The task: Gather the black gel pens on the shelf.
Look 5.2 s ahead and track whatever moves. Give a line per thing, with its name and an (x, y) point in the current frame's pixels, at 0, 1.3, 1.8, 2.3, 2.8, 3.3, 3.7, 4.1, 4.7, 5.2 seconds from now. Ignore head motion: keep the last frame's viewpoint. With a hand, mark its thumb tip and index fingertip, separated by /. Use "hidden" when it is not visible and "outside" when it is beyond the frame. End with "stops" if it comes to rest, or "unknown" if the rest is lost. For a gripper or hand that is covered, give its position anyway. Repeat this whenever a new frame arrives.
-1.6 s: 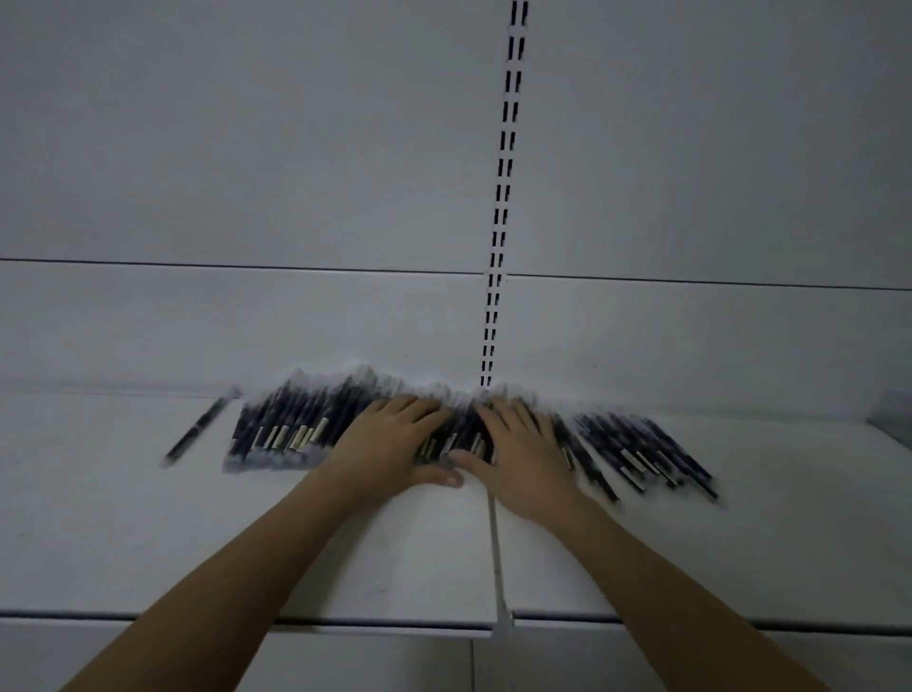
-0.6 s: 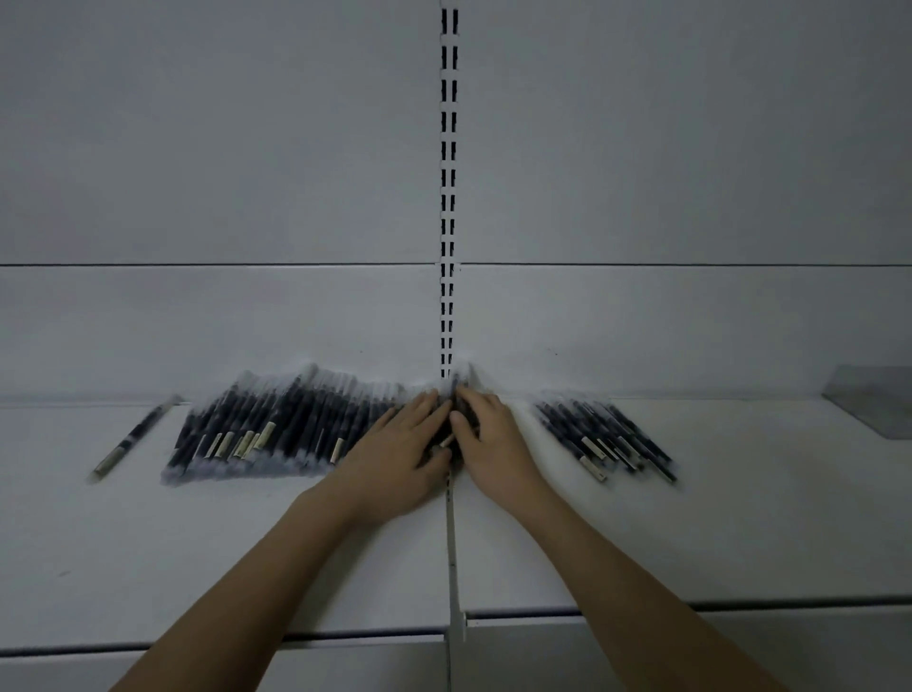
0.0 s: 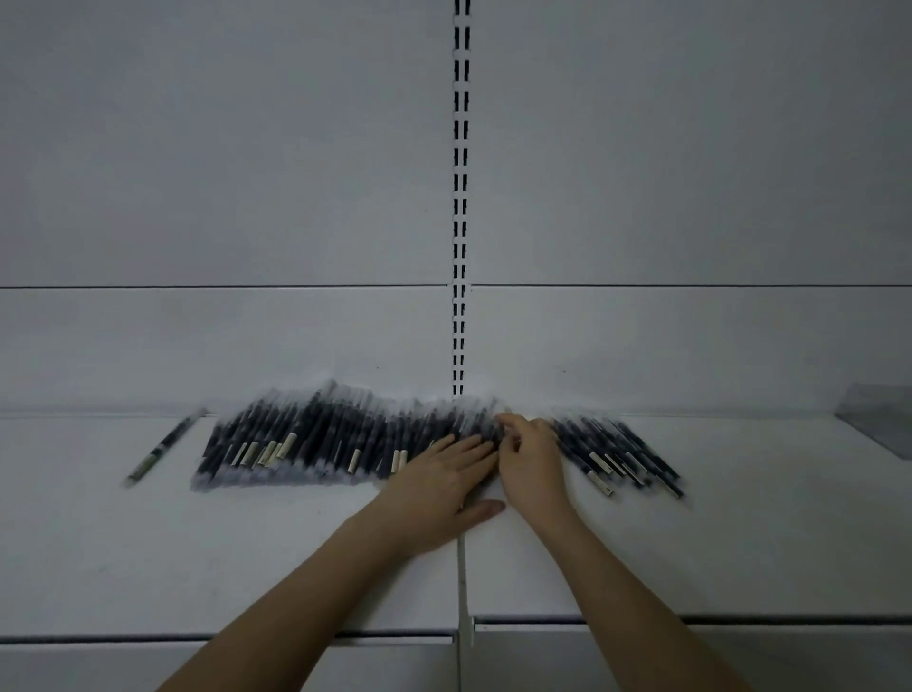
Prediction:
pile of black gel pens: (363, 437) (357, 440) (350, 438) (315, 438) (332, 436) stops
small group of black gel pens: (616, 454) (475, 455) (465, 451) hidden hidden hidden hidden hidden hidden hidden
black gel pen: (162, 448) (151, 449) (200, 402) (168, 451) hidden hidden hidden hidden hidden hidden
black gel pen: hidden hidden hidden hidden hidden (83, 522) (83, 543) hidden hidden hidden
left hand: (503, 498)/(503, 446) (201, 412)/(212, 389) (219, 411)/(217, 382) (420, 518)/(413, 416) (406, 494)/(402, 434) (282, 412)/(278, 401) (127, 499)/(146, 472) (318, 397)/(326, 392) (396, 410)/(386, 406) (380, 405)/(378, 376)
right hand: (510, 434)/(496, 418) (464, 430)/(491, 404) (457, 428)/(492, 396) (427, 394)/(437, 370) (483, 414)/(483, 391) (409, 391)/(421, 379) (394, 402)/(401, 398) (417, 414)/(411, 408) (430, 415)/(446, 417) (407, 407)/(417, 369)

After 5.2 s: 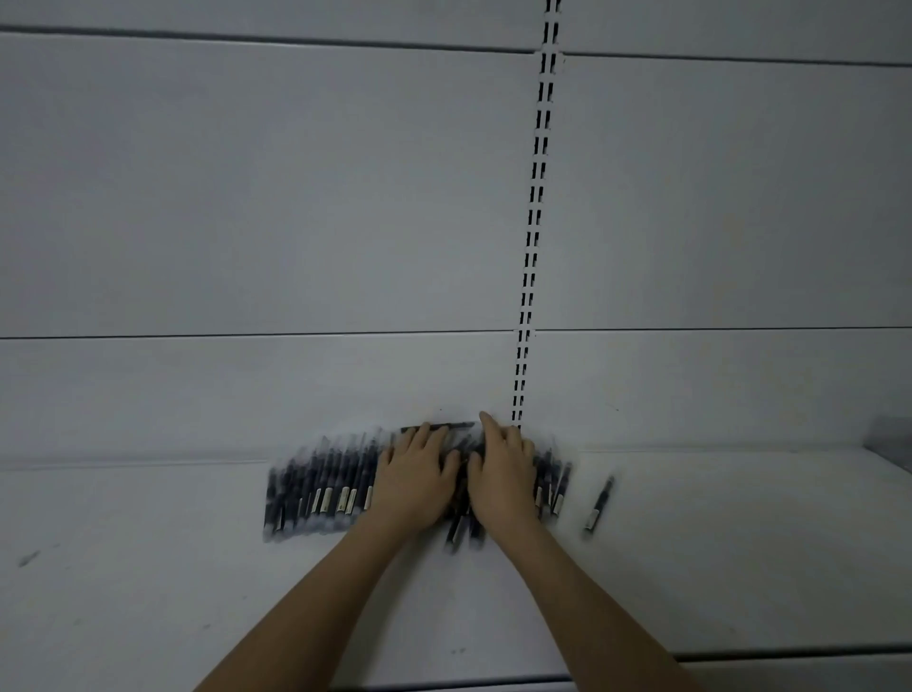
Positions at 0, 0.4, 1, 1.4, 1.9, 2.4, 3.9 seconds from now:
pile of black gel pens: (410, 482) (410, 484) (407, 481) (411, 478) (406, 476) (388, 475) (374, 480)
left hand: (454, 447)/(443, 418) (451, 436)/(439, 432) (446, 488)/(444, 435) (492, 498)/(480, 447) (476, 475)/(468, 482) (522, 488)/(526, 464) (513, 477)/(527, 452)
right hand: (479, 448)/(483, 411) (480, 456)/(481, 452) (537, 451)/(538, 430) (584, 509)/(579, 475) (606, 476)/(600, 455) (580, 486)/(578, 492) (570, 464)/(568, 469)

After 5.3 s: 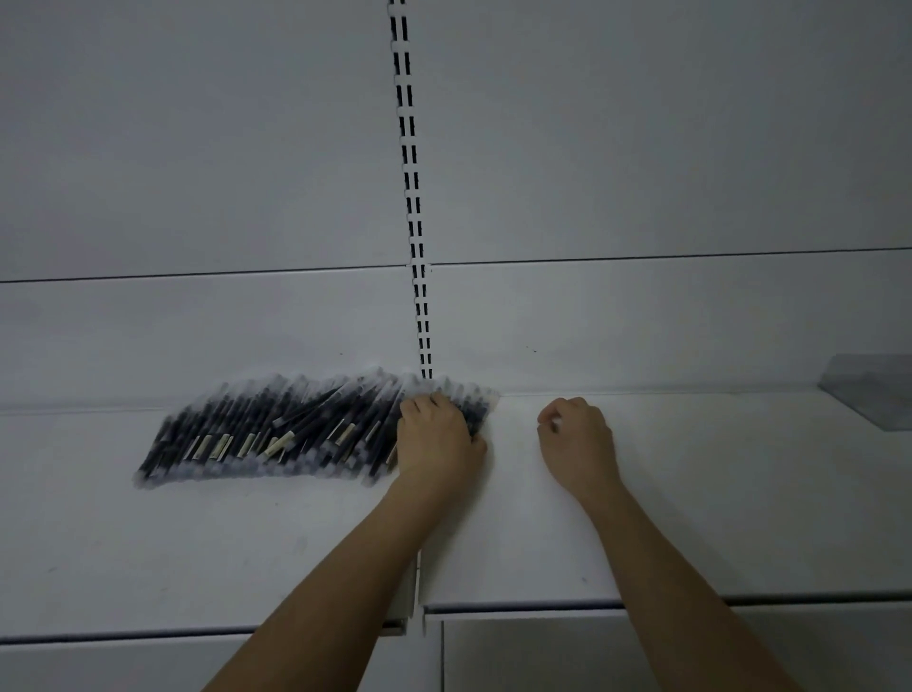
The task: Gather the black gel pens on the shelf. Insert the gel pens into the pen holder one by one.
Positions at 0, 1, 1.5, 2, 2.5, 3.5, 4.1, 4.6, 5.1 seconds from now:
pile of black gel pens: (316, 428) (343, 408) (343, 408) (343, 408) (343, 408) hidden hidden hidden hidden
bunch of black gel pens: (449, 407) (513, 377) (533, 413) (853, 404) outside (847, 389) (846, 395) (870, 394) (863, 395)
left hand: (474, 429)/(432, 404) (535, 415)/(523, 372) (556, 435)/(546, 418) outside/(874, 414) outside (874, 392)/(872, 391) (868, 391)/(876, 395) (897, 393)/(905, 383) (896, 395)/(890, 384)
right hand: (549, 422)/(543, 425) (476, 367)/(501, 314) (565, 371)/(590, 339) outside outside outside (887, 325)/(898, 295) (887, 361)/(875, 339) (897, 353)/(901, 334)

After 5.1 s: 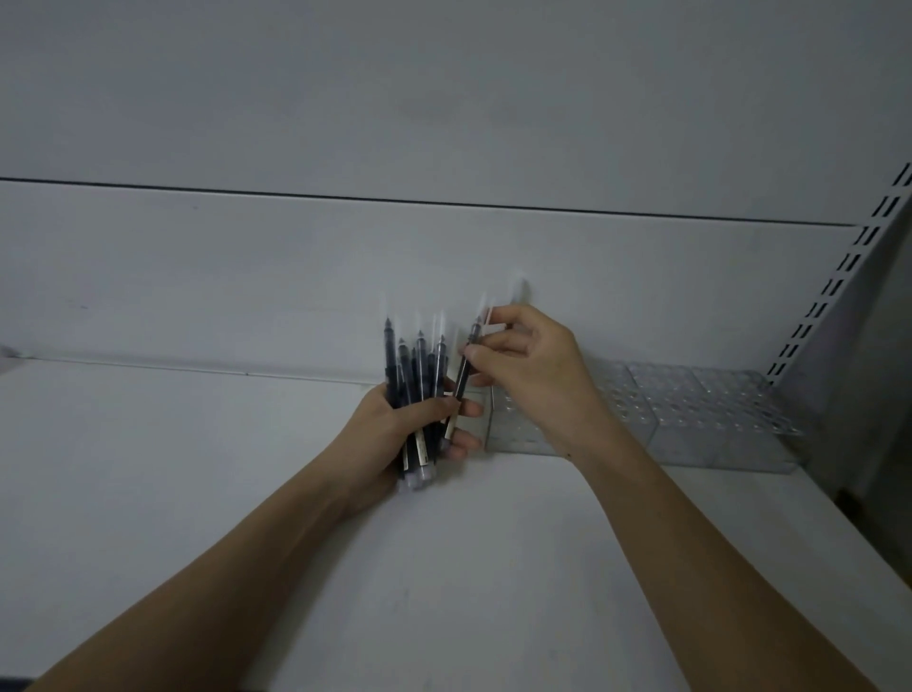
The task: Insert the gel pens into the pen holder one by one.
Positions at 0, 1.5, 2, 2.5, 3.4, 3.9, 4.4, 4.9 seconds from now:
bunch of black gel pens: (416, 399) (420, 397) (421, 400) (423, 399) (414, 386) (421, 391) (432, 345) (436, 357)
black gel pen: (466, 368) (528, 331) stops
black gel pen: hidden hidden (461, 368) (476, 357) (567, 308) (556, 312) (540, 329) (537, 333)
left hand: (457, 404)/(465, 390) (457, 399)/(458, 392) (458, 394)/(476, 388) (459, 403)/(473, 392) (451, 383)/(447, 369) (454, 393)/(447, 375) (466, 347)/(455, 332) (468, 359)/(460, 345)
right hand: (467, 348)/(478, 323) (521, 326)/(532, 319) (470, 341)/(476, 321) (473, 348)/(474, 332) (568, 293)/(583, 276) (558, 293)/(568, 275) (539, 313)/(548, 316) (552, 368)/(570, 331)

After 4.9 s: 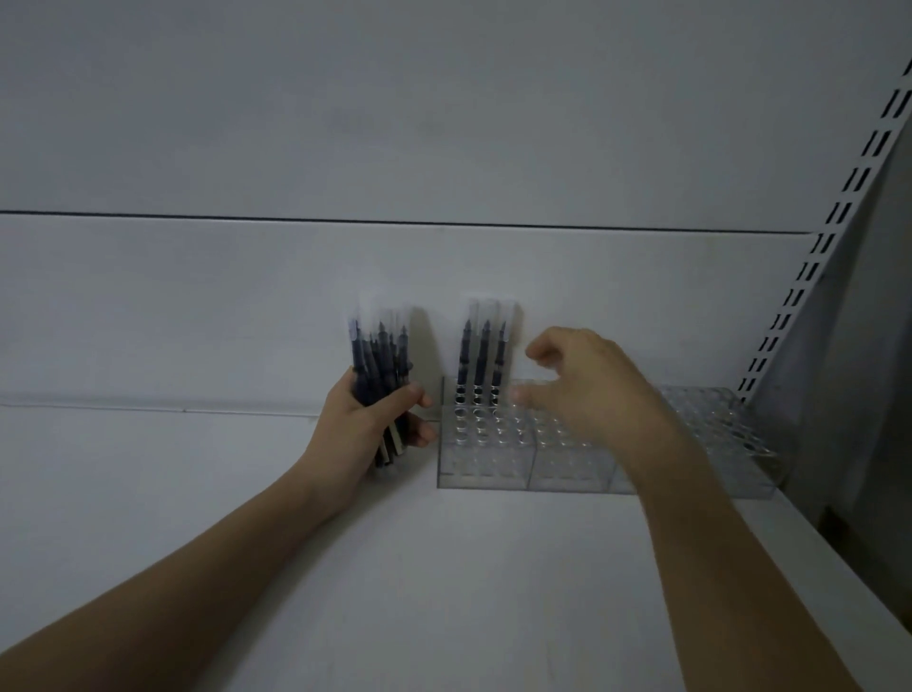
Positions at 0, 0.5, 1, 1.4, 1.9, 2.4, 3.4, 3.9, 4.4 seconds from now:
bunch of black gel pens: (382, 385) (371, 377) (374, 375) (392, 385) (368, 367) (376, 380) (376, 379) (393, 388) (386, 384)
black gel pen: hidden hidden (403, 354) (446, 351) (537, 303) (525, 329) hidden hidden hidden
black gel pen: hidden hidden hidden hidden hidden hidden (413, 369) (437, 378) (464, 344)
left hand: (417, 386)/(409, 372) (406, 377)/(401, 360) (419, 380)/(422, 380) (434, 397)/(442, 391) (406, 370)/(408, 361) (407, 398)/(402, 382) (414, 375)/(425, 364) (438, 392)/(450, 382) (430, 385)/(441, 377)
right hand: (507, 393)/(527, 352) (516, 408)/(519, 391) (459, 342)/(451, 343) (449, 341)/(449, 343) (550, 288)/(558, 270) (528, 321)/(532, 296) (460, 329)/(462, 323) (441, 342)/(457, 318) (475, 324)/(483, 298)

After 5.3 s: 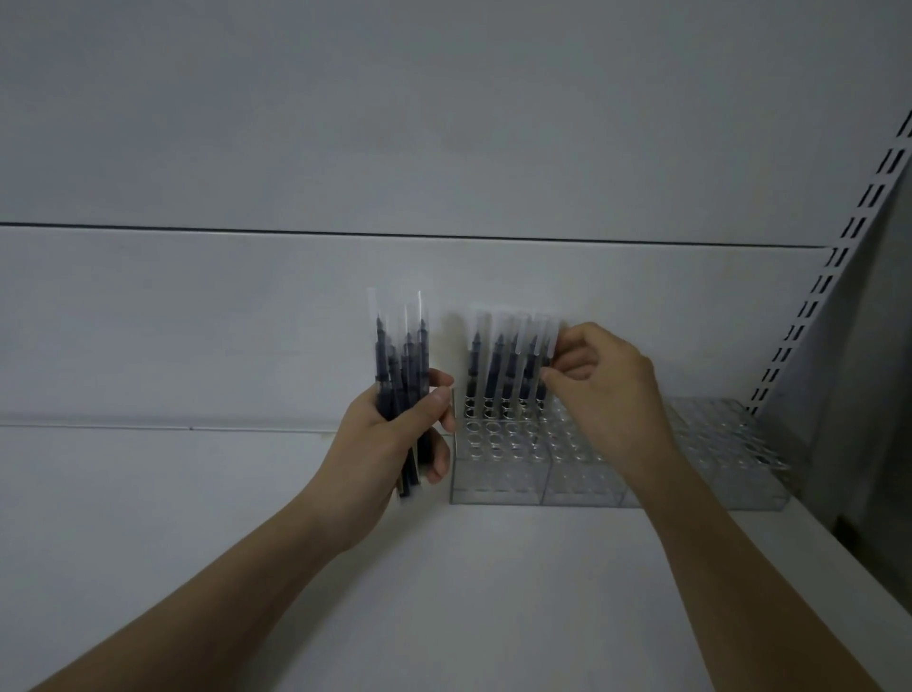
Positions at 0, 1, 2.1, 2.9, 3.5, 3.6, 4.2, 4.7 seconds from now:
bunch of black gel pens: (403, 397) (422, 406) (405, 398) (414, 383) (493, 365) (495, 376) (485, 383) (496, 378)
black gel pen: hidden (474, 377) (589, 339) (565, 371) (606, 394) stops
black gel pen: hidden hidden hidden hidden (531, 344) (535, 354) (605, 339) (631, 342)
left hand: (443, 389)/(451, 385) (461, 399)/(489, 395) (442, 390)/(456, 383) (452, 375)/(456, 382) (531, 351)/(552, 368) (532, 367)/(555, 382) (527, 372)/(537, 376) (524, 372)/(521, 394)
right hand: (542, 369)/(550, 354) (473, 369)/(468, 370) (584, 322)/(592, 316) (556, 373)/(565, 375) (538, 305)/(534, 308) (537, 325)/(531, 326) (622, 310)/(620, 295) (629, 337)/(636, 316)

